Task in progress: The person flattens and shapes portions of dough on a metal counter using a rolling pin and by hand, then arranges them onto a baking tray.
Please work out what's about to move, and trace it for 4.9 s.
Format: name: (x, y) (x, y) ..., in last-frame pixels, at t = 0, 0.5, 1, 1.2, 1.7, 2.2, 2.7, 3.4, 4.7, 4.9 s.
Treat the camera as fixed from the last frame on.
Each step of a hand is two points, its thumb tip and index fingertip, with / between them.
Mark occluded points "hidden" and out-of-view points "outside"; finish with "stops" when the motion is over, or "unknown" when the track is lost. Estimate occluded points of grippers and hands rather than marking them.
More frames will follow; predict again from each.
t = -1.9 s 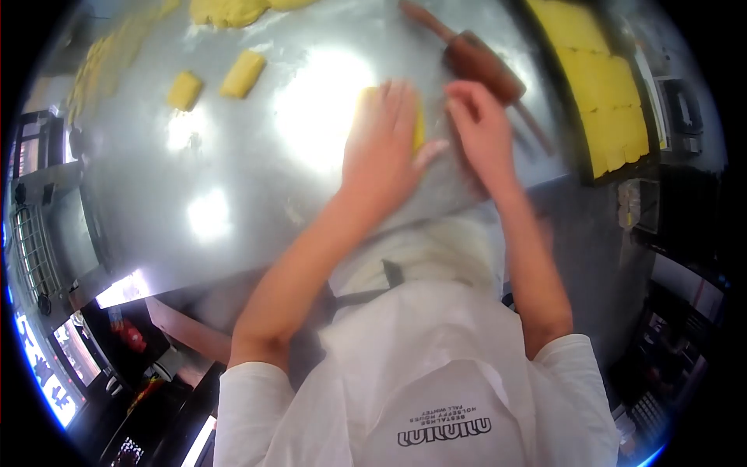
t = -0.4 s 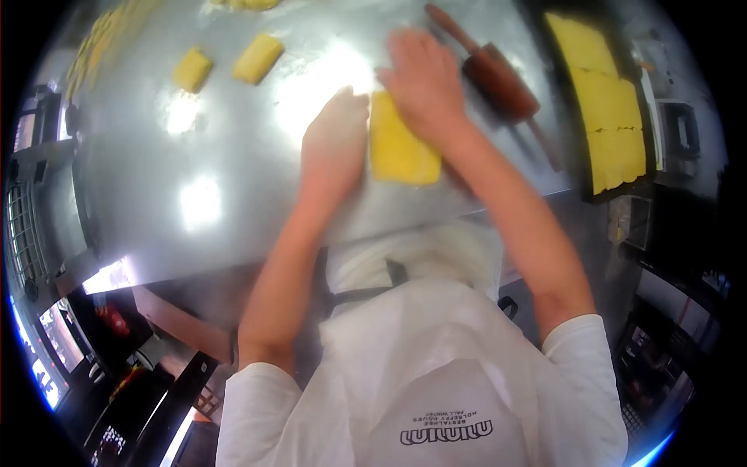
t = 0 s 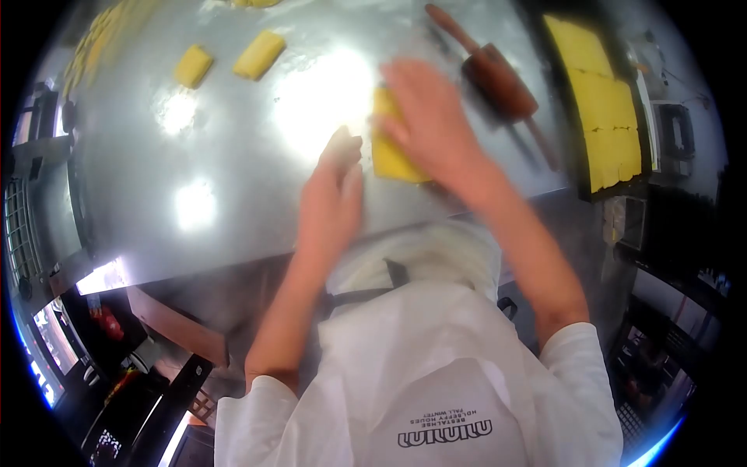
wooden rolling pin: (501, 82) (501, 82) (501, 82) (501, 82) (500, 80) (445, 145) (416, 145) (502, 53) stops
flat yellow dough sheet: (403, 134) (405, 130) (407, 134) (407, 133) (414, 126) (412, 130) (412, 130) (418, 134) (433, 144) (461, 139)
left hand: (355, 168)/(344, 132) (356, 173)/(349, 145) (360, 180)/(352, 152) (365, 184)/(356, 156) (457, 163)/(431, 97) (313, 111)/(311, 101) (342, 110)/(321, 132) (422, 86)/(421, 62) (442, 105)/(434, 93) (465, 113)/(453, 99)
right hand: (388, 115)/(396, 75) (383, 165)/(415, 150) (436, 133)/(458, 131) (407, 173)/(425, 168) (500, 110)/(531, 83) (466, 170)/(475, 116) (428, 158)/(448, 109) (523, 72)/(533, 69) (487, 181)/(478, 160) (493, 167)/(470, 154)

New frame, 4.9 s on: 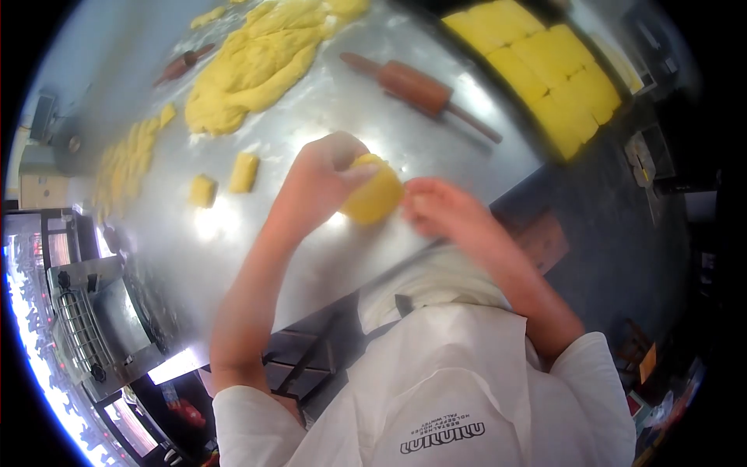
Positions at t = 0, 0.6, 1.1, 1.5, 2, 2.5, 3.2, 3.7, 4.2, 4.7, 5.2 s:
flat yellow dough sheet: (372, 190) (450, 208) (499, 103) (534, 28) (534, 13) (534, 18) (538, 19) (534, 13) stops
left hand: (370, 169)/(360, 162) (379, 184)/(373, 174) (481, 62)/(473, 67) (525, 5)/(520, 4) outside outside outside (543, 24)/(536, 3) (545, 29)/(543, 11) (551, 31)/(548, 17) (476, 55)/(472, 19)
right hand: (417, 196)/(407, 190) (479, 175)/(446, 176) (527, 98)/(509, 89) (551, 33)/(550, 37) (551, 12)/(555, 19) (556, 14)/(559, 23) (564, 22)/(566, 25) (554, 27)/(557, 16) (555, 32)/(556, 20) (584, 51)/(585, 39) (555, 79)/(554, 51)

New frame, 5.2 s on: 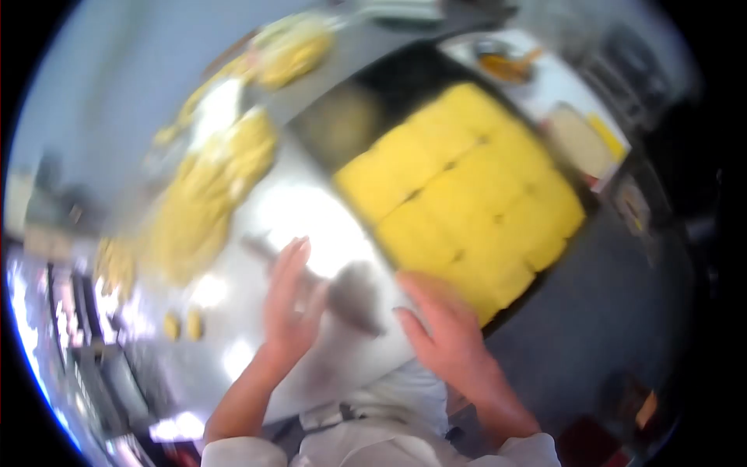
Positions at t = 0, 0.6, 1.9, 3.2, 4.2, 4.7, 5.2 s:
wooden rolling pin: (313, 290) (288, 289) (294, 295) (298, 315) (296, 316) (283, 329) (283, 329)
small rectangular yellow dough piece: (195, 325) (195, 325) (219, 362) (236, 350) (256, 373) stops
left hand: (319, 286)/(308, 246) (222, 355)/(204, 341) (198, 358)/(189, 345) (243, 361)/(236, 354) (233, 380)/(223, 368) (246, 380)/(238, 369) (250, 379)/(241, 366)
right hand: (405, 314)/(409, 275) (306, 311)/(295, 278) (311, 315)/(305, 285) (320, 334)/(312, 307) (316, 332)/(314, 303) (272, 380)/(275, 368) (266, 371)/(263, 359)

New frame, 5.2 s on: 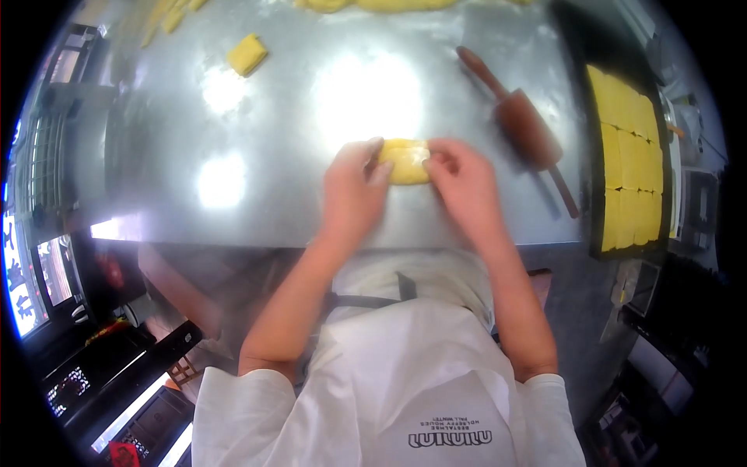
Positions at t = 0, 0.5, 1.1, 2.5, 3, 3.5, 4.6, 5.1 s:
wooden rolling pin: (529, 130) (525, 130) (406, 131) (547, 147) (542, 142) (525, 130) (443, 158) (556, 161)
small rectangular yellow dough piece: (404, 161) (405, 160) (406, 158) (435, 147) (439, 155) (439, 156) (436, 170) (439, 171)
left hand: (387, 165)/(376, 141) (463, 176)/(427, 110) (345, 108)/(333, 134) (430, 167)/(432, 142) (467, 161)/(446, 112) (456, 159)/(437, 111) (368, 121)/(355, 142) (426, 155)/(420, 136)
right hand: (432, 165)/(434, 147) (525, 156)/(559, 126) (430, 123)/(440, 98) (562, 172)/(576, 159) (554, 168)/(570, 154) (536, 158)/(553, 142) (475, 155)/(486, 123) (564, 185)/(581, 175)

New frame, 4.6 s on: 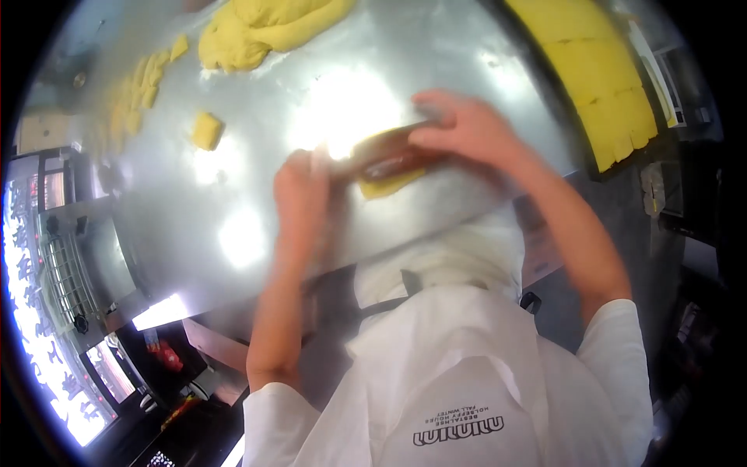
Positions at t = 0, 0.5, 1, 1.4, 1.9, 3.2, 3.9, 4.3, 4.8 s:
wooden rolling pin: (397, 152) (510, 104) (509, 106) (505, 106) (460, 127) (486, 99) (482, 101) (478, 101) (468, 100)
small rectangular yellow dough piece: (391, 166) (395, 165) (396, 166) (387, 162) (375, 170) (382, 174) (370, 172) (371, 165) (364, 175)
left hand: (317, 149)/(317, 170) (381, 155)/(368, 141) (390, 176)/(358, 138) (427, 149)/(385, 110) (311, 153)/(293, 126) (363, 162)/(349, 159) (367, 156)/(355, 132) (400, 158)/(355, 114) (364, 162)/(319, 135)
right hand: (416, 138)/(422, 101) (526, 124)/(541, 106) (520, 127)/(538, 106) (521, 125)/(539, 104) (472, 148)/(487, 110) (509, 115)/(520, 98) (505, 115)/(517, 93) (493, 117)/(508, 89) (488, 124)/(500, 91)

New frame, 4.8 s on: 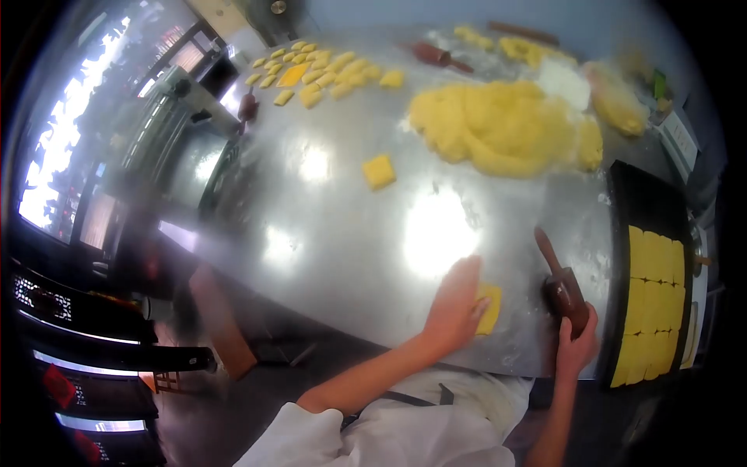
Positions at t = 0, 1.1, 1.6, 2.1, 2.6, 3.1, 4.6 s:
wooden rolling pin: (566, 298) (570, 304) (570, 320) (548, 342) (552, 349) (570, 325) (594, 316)
small rectangular yellow dough piece: (481, 308) (472, 228) stops
left hand: (487, 300)/(474, 261) (457, 243)/(435, 220) (532, 214)/(523, 183) (569, 100)/(563, 88) (562, 74)/(549, 76) (577, 184)/(561, 182) (521, 330)/(531, 289)
right hand: (567, 321)/(588, 303) (567, 328)/(592, 311) (560, 343)/(593, 323) (543, 368)/(574, 340) (541, 370)/(581, 346) (559, 345)/(593, 327) (581, 333)/(611, 328)

